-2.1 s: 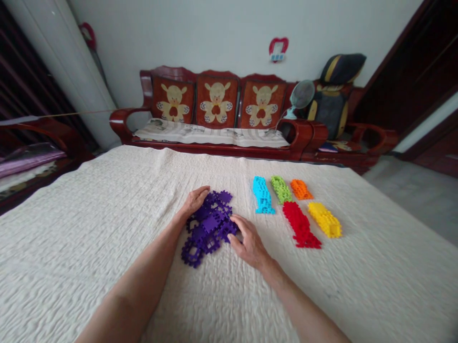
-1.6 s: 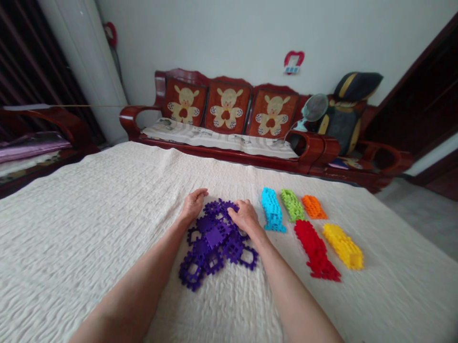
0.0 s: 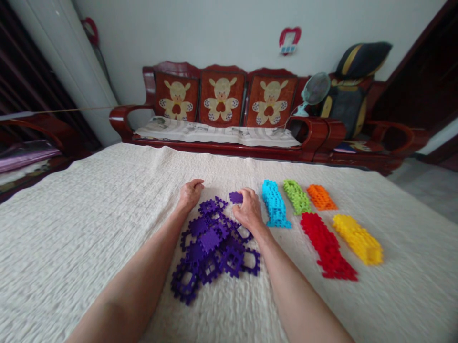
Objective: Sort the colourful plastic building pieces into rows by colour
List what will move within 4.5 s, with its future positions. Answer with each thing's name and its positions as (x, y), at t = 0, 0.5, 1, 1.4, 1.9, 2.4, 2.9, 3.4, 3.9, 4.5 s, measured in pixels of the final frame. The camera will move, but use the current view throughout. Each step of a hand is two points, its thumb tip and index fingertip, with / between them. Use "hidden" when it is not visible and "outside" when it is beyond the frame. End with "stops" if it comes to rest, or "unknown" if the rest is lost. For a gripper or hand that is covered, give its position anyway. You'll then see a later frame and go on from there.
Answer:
solid purple square piece: (235, 197) (236, 197) (245, 182) (246, 184) (246, 184) (246, 184) hidden hidden hidden hidden
purple window-grid square piece: (208, 208) (208, 208) (208, 208) (208, 208) (208, 208) (212, 199) (246, 179) (246, 181) stops
right hand: (239, 205)/(237, 193) (239, 203)/(233, 195) (249, 187)/(245, 180) (231, 193)/(225, 187) (212, 212)/(208, 203) (217, 205)/(212, 195) (248, 182)/(246, 173) (249, 185)/(246, 175) (247, 188)/(242, 180) (214, 215)/(203, 211)

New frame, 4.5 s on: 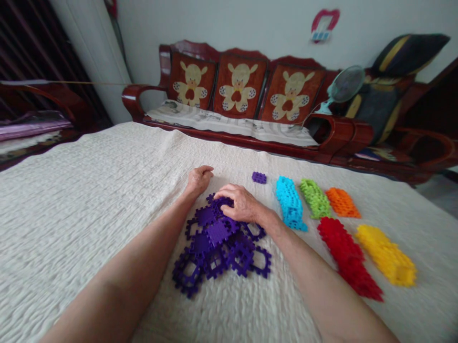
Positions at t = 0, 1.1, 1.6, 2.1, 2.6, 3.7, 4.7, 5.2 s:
solid purple square piece: (218, 232) (239, 184) (250, 191) (261, 176) (259, 176) (260, 176) (260, 176) hidden
purple window-grid square piece: hidden (215, 202) (215, 202) (215, 202) (215, 202) (216, 201) (247, 190) (260, 174)
right hand: (224, 207)/(213, 201) (247, 188)/(242, 188) (255, 197)/(250, 188) (263, 183)/(260, 175) (262, 179)/(261, 172) (225, 206)/(213, 197) (250, 197)/(241, 186) (262, 179)/(257, 172)

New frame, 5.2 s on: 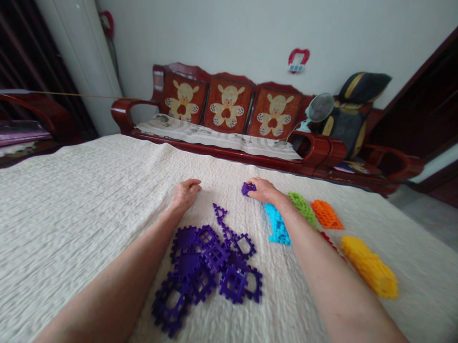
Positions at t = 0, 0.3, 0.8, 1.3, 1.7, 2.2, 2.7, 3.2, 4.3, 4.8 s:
purple open square frame piece: (244, 246) (244, 246) (244, 246) (245, 219) (246, 215) (249, 208) (250, 185) stops
left hand: (196, 187)/(201, 183) (196, 186)/(201, 183) (196, 186)/(200, 182) (196, 186)/(200, 182) (196, 186)/(201, 183) (196, 187)/(201, 183) (196, 187)/(201, 184) (196, 186)/(201, 183) (187, 208)/(192, 209) (190, 214)/(195, 209)
right hand: (251, 193)/(246, 185) (246, 195)/(240, 185) (243, 233)/(236, 227) (253, 220)/(252, 220) (252, 224)/(247, 214) (254, 215)/(249, 209) (254, 191)/(251, 185) (241, 213)/(235, 209) (241, 229)/(232, 229) (241, 228)/(233, 226)

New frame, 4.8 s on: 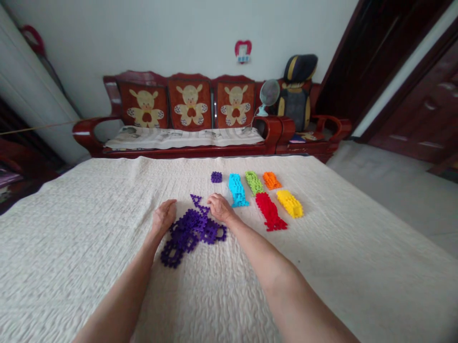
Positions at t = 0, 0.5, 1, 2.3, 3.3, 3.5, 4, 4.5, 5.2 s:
pile of purple building pieces: (191, 231) (197, 229) stops
small purple toothed piece: hidden hidden hidden hidden hidden hidden (205, 207) (206, 206) (215, 193)
left hand: (173, 205)/(177, 202) (183, 209)/(187, 206) (188, 197)/(191, 195) (180, 194)/(182, 193) stops
right hand: (213, 205)/(207, 206) (220, 212)/(211, 210) (221, 217)/(210, 210) (245, 209)/(241, 211) (242, 198)/(237, 195) (236, 196)/(232, 192) (212, 203)/(210, 201) (213, 202)/(212, 203) (216, 194)/(216, 191)

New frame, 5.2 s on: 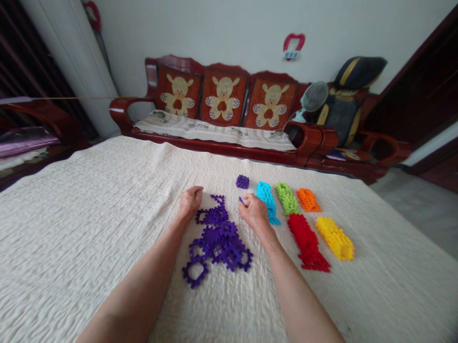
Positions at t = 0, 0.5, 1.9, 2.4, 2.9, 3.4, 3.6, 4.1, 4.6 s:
small purple toothed piece: (242, 201) (236, 208) (242, 183) (239, 184) (236, 192) (222, 205) hidden hidden hidden
purple open square frame piece: hidden hidden hidden hidden hidden hidden (216, 215) (218, 213) (233, 197)
left hand: (199, 191)/(203, 189) (199, 191)/(203, 189) (190, 188)/(193, 185) stops
right hand: (242, 202)/(242, 198) (240, 214)/(231, 206) (245, 190)/(242, 183) (243, 188)/(241, 182) (239, 194)/(237, 189) (226, 211)/(223, 203) (221, 220)/(218, 214) (220, 217)/(218, 219) (240, 192)/(237, 197)

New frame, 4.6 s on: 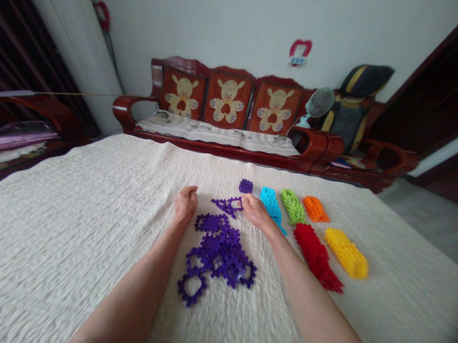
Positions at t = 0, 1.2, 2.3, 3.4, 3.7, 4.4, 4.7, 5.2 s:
purple open square frame piece: (235, 203) (237, 210) (247, 183) (243, 185) (246, 184) stops
solid purple square piece: (211, 223) (211, 223) (211, 223) (211, 223) (211, 223) (212, 209) (237, 199) (240, 203)
right hand: (243, 197)/(240, 203) (242, 217)/(233, 205) (247, 187)/(245, 179) (243, 193)/(238, 178) (223, 213)/(217, 206) (216, 211)/(209, 208) (241, 200)/(234, 191) (242, 210)/(241, 199)

